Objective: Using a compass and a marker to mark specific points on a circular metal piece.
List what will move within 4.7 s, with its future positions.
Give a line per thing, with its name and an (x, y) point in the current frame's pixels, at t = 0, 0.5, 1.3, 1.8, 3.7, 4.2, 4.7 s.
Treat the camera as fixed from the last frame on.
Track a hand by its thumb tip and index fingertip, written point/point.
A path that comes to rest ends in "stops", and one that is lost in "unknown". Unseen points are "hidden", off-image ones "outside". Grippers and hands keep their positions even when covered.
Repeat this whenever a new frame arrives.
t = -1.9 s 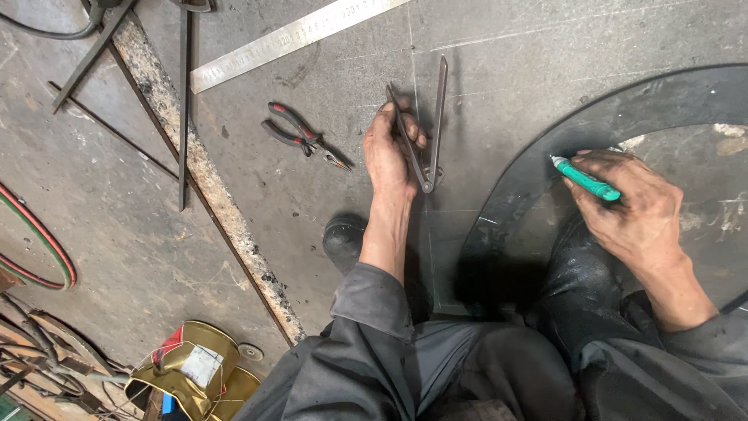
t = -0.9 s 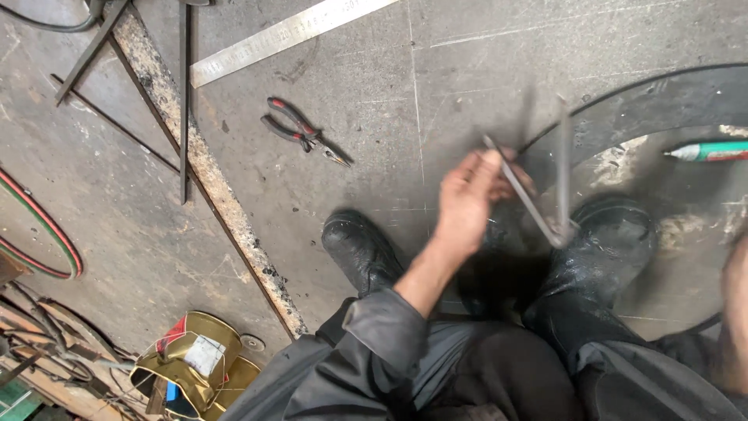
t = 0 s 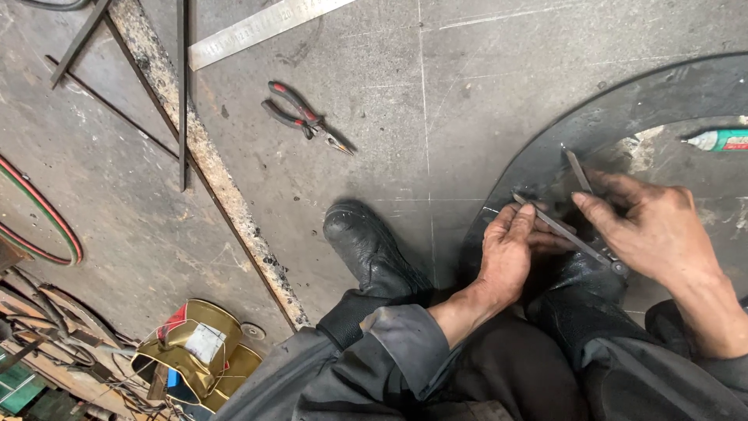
green marker pen: (721, 140) (721, 140) (721, 140) (721, 140) hidden (681, 216) (659, 205)
large flat dark metal ring: (601, 119) (601, 119) (601, 119) (601, 119) (575, 158) (621, 161) (650, 154)
left hand: (526, 206)/(546, 210) (528, 207)/(547, 214) (533, 207)/(552, 214) (535, 204)/(550, 212) (486, 263)/(470, 253) (536, 274)/(578, 248) (548, 267)/(593, 244)

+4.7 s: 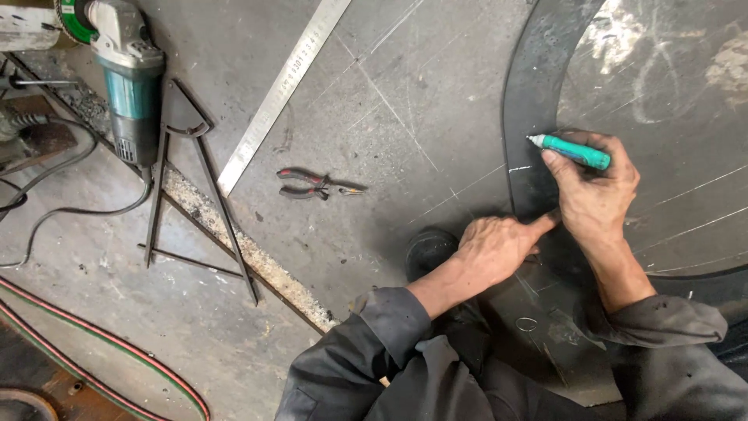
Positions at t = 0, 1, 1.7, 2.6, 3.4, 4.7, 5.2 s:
large flat dark metal ring: (528, 123) (528, 123) (528, 123) (528, 123) (522, 120) (596, 80) (596, 80)
left hand: (536, 248)/(562, 209) (534, 245)/(561, 207) (535, 244)/(564, 204) (534, 241)/(565, 203) (546, 244)/(545, 192) (531, 142)/(542, 148) (529, 151)/(542, 157)
right hand: (548, 149)/(568, 144) (550, 150)/(568, 144) (549, 149)/(567, 143) (552, 147)/(571, 141) outside/(737, 256) (604, 168)/(613, 144) (614, 152)/(619, 136)

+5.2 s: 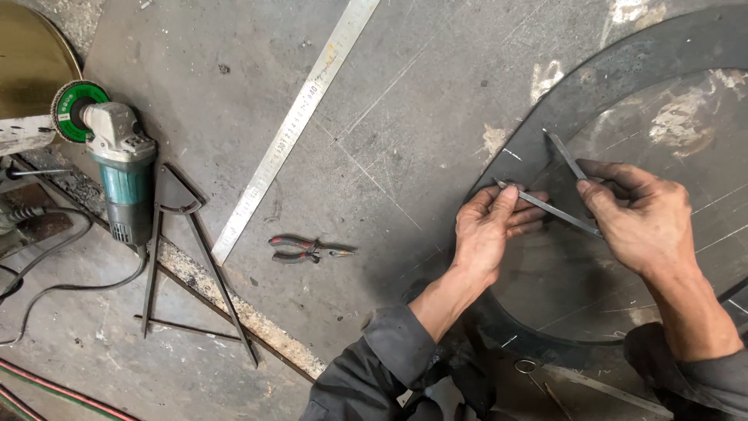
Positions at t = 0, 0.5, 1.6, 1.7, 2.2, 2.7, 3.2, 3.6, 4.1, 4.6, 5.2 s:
small metal divider compass: (559, 199) (562, 199) (574, 194) (577, 193) (576, 196) (592, 206) (542, 354) (543, 347) (543, 347) (539, 325) (539, 246)
green marker pen: hidden hidden (632, 259) (632, 259) (632, 259) (649, 258) (558, 205) (558, 201) (557, 199) (628, 207) (632, 195)
left hand: (508, 188)/(522, 192) (512, 188)/(524, 191) (523, 189)/(543, 193) (525, 191)/(545, 196) (525, 192)/(543, 198) (528, 199)/(545, 208) (507, 317)/(519, 321) (511, 310)/(522, 315) (511, 311)/(521, 315) (496, 294)/(511, 300) (493, 245)/(512, 245)
right hand: (585, 186)/(589, 171) (589, 186)/(595, 172) (602, 180)/(609, 166) (604, 179)/(610, 165) (602, 176)/(605, 163) (649, 268)/(686, 267) (564, 205)/(579, 192) (559, 200)/(576, 189) (557, 198)/(577, 189) (630, 207)/(651, 199) (558, 244)/(566, 226)

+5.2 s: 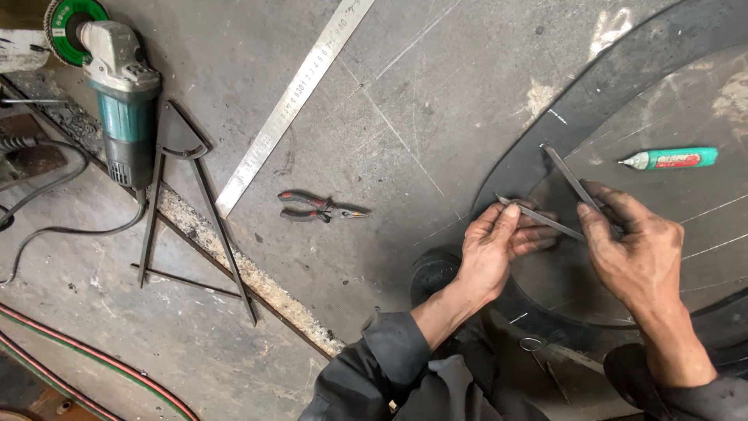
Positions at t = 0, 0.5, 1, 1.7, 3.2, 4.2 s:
small metal divider compass: (561, 209) (561, 208) (561, 203) (563, 203) (535, 329) (534, 329)
green marker pen: (671, 159) (671, 159) (671, 159) (671, 159) (536, 206) (526, 212)
left hand: (511, 208)/(530, 209) (513, 209)/(532, 210) (514, 207)/(534, 210) (515, 207)/(535, 214) (541, 317)/(528, 319) (540, 316)/(527, 319)
right hand: (584, 207)/(593, 188) (584, 204)/(592, 187) (586, 203)/(594, 189) (583, 199)/(590, 177) (518, 203)/(537, 193) (509, 209)/(531, 199)

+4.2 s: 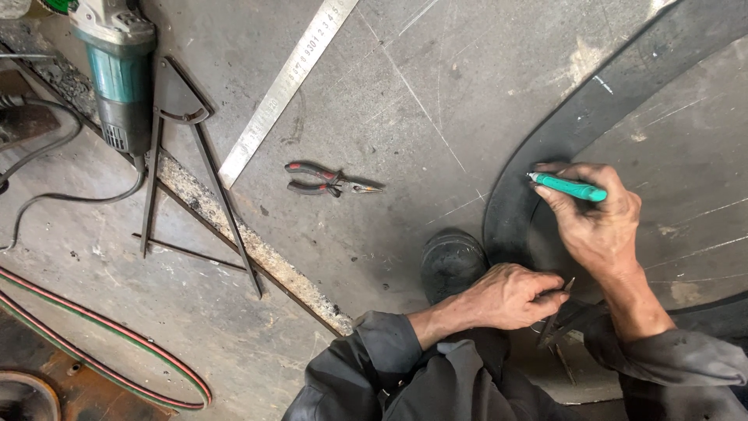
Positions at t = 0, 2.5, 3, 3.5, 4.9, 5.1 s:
small metal divider compass: (555, 313) (559, 186) (633, 145) (642, 147) (670, 141) (669, 145)
green marker pen: (569, 186) outside outside outside hidden hidden
large flat dark metal ring: (582, 122) (615, 46) (629, 72) stops
left hand: (563, 300)/(547, 302) (524, 91)/(568, 132) (586, 98)/(599, 98) (597, 102)/(609, 103) (607, 112)/(629, 123) (609, 113)/(628, 125)
right hand: (540, 185)/(566, 174) outside (666, 137)/(677, 113) (676, 140)/(687, 118) (702, 125)/(709, 108) (704, 129)/(716, 117)

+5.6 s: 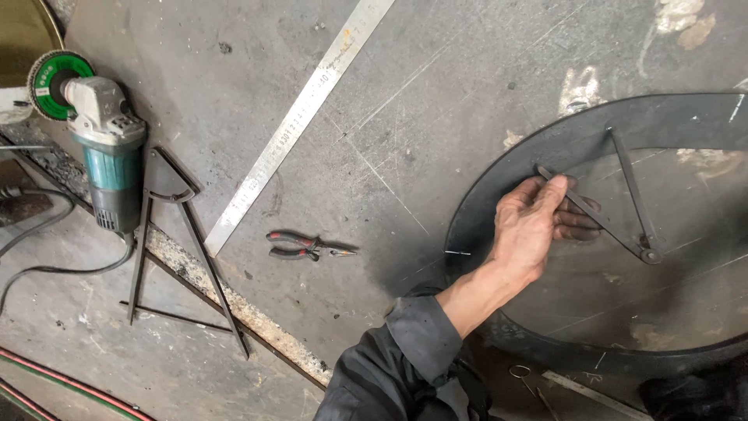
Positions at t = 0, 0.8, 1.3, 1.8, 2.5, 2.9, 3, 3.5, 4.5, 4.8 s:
small metal divider compass: (612, 208) (597, 214) (600, 217) (603, 217) (561, 229) (562, 218) (562, 217) (562, 217) (557, 212) (555, 209)
green marker pen: hidden (585, 152) (584, 155) (616, 148) (709, 201) stops
left hand: (559, 179)/(572, 185) (556, 177)/(566, 186) (560, 178)/(572, 186) (562, 179)/(575, 188) (514, 219)/(533, 222) (516, 209)/(534, 209) (516, 208)/(534, 209) (515, 208)/(534, 210) (513, 206)/(534, 206) (511, 203)/(531, 205)
right hand: (662, 179)/(674, 169) (577, 161)/(595, 142) (579, 165)/(594, 147) (623, 156)/(646, 135) (595, 234)/(604, 212) (597, 218)/(606, 203) (598, 216)/(607, 202) (596, 216)/(604, 200) (588, 210)/(601, 192) (588, 209)/(598, 191)

